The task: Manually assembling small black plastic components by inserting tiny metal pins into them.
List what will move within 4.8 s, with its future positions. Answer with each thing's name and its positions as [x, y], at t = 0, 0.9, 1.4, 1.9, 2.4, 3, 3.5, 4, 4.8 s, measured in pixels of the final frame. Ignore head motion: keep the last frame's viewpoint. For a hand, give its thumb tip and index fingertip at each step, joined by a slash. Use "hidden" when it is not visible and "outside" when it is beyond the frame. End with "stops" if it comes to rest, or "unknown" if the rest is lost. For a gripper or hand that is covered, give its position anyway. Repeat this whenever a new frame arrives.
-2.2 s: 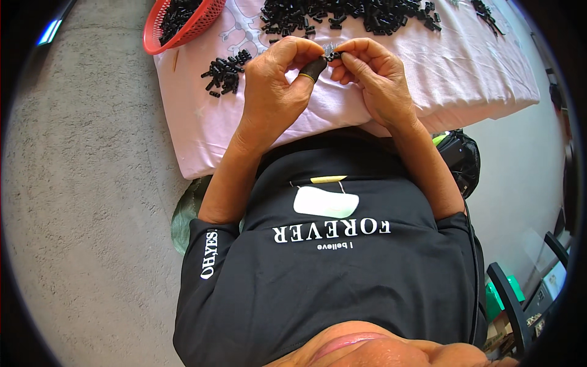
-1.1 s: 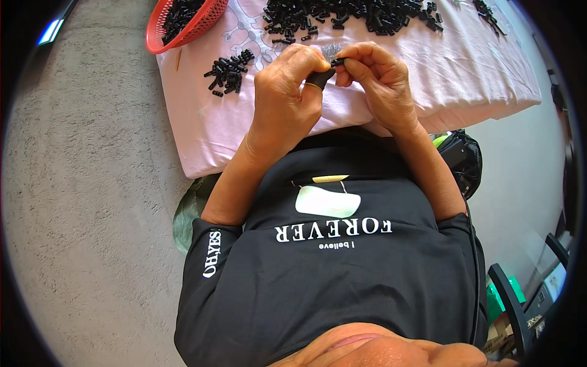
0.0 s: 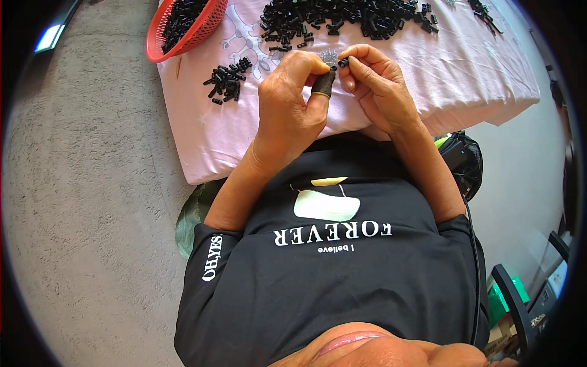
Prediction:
small black plastic part: [343, 62] [336, 69] [339, 75] [344, 77] hidden hidden hidden hidden hidden
small black plastic part: [333, 68] [331, 75] [339, 82] hidden hidden hidden hidden hidden hidden
small black plastic part: hidden hidden hidden hidden hidden hidden [293, 28] [319, 61] [343, 56]
left hand: [320, 82]/[325, 70] [323, 84]/[324, 71] [322, 87]/[340, 64] [328, 84]/[347, 63] [250, 66]/[250, 52] [284, 35]/[293, 26] [284, 33]/[290, 22] [306, 68]/[313, 52] [284, 74]/[298, 64]
right hand: [353, 61]/[343, 58] [343, 67]/[331, 64] [344, 69]/[337, 54] [354, 72]/[350, 62] [353, 62]/[336, 48] [360, 56]/[346, 43] [357, 57]/[345, 46] [339, 66]/[330, 54] [350, 60]/[341, 51]

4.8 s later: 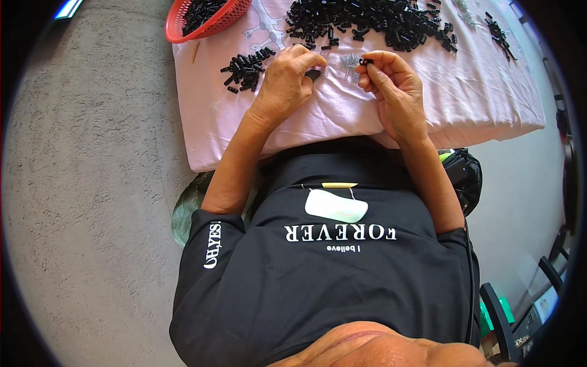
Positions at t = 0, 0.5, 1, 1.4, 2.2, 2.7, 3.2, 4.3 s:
small black plastic part: [366, 61] [360, 65] [357, 73] [361, 64] [360, 64] [354, 67] hidden [356, 79]
small black plastic part: hidden hidden hidden hidden [343, 56] [347, 61] [350, 64] [351, 82]
left hand: [303, 71]/[319, 63] [325, 69]/[333, 60] [330, 66]/[337, 56] [309, 49]/[323, 42] [338, 62]/[343, 51] [339, 66]/[340, 59] [343, 75]/[344, 63] [346, 90]/[346, 80]
right hand: [372, 67]/[365, 56] [367, 68]/[359, 60] [365, 74]/[355, 67] [372, 69]/[363, 59] [369, 68]/[361, 60] [364, 70]/[356, 63] unknown

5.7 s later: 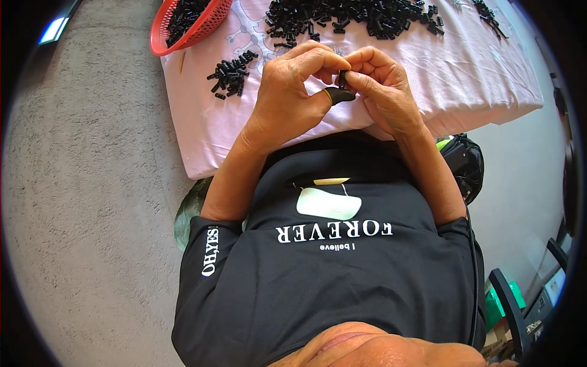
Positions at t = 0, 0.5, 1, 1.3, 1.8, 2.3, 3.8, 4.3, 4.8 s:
small black plastic part: hidden hidden hidden hidden hidden [315, 39] [360, 50] stops
left hand: [335, 87]/[347, 68] [282, 59]/[285, 43] [250, 58]/[252, 47] [271, 54]/[281, 40] [279, 55]/[286, 46] [303, 41]/[311, 35] [330, 49]/[341, 37] [300, 44]/[314, 33] [297, 47]/[312, 37]
right hand: [349, 75]/[341, 60] [356, 62]/[339, 48] [359, 60]/[343, 48] [360, 57]/[346, 45] [369, 53]/[357, 41] [376, 51]/[365, 39] [363, 53]/[360, 43] [371, 50]/[360, 36] [370, 51]/[360, 37]

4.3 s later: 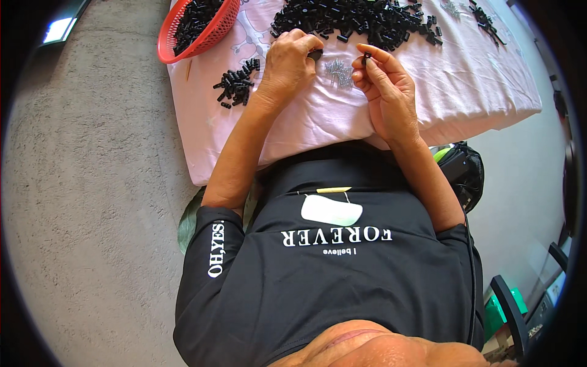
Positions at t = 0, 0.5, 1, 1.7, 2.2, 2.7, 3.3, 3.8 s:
small black plastic part: [365, 59] [362, 58] [359, 58] [349, 65] [348, 68] [344, 71] stops
small black plastic part: hidden hidden [291, 63] [292, 77] hidden hidden [294, 78] [314, 76]
left hand: [304, 55]/[317, 45] [301, 58]/[315, 49] [276, 59]/[290, 46] [285, 83]/[289, 75] [303, 86]/[307, 79] [330, 78]/[331, 70] [289, 74]/[291, 67] [306, 85]/[308, 75]
right hand: [372, 62]/[361, 48] [371, 63]/[362, 50] [369, 63]/[358, 49] [358, 69]/[351, 60] [354, 69]/[346, 61] [351, 72]/[341, 66] stops

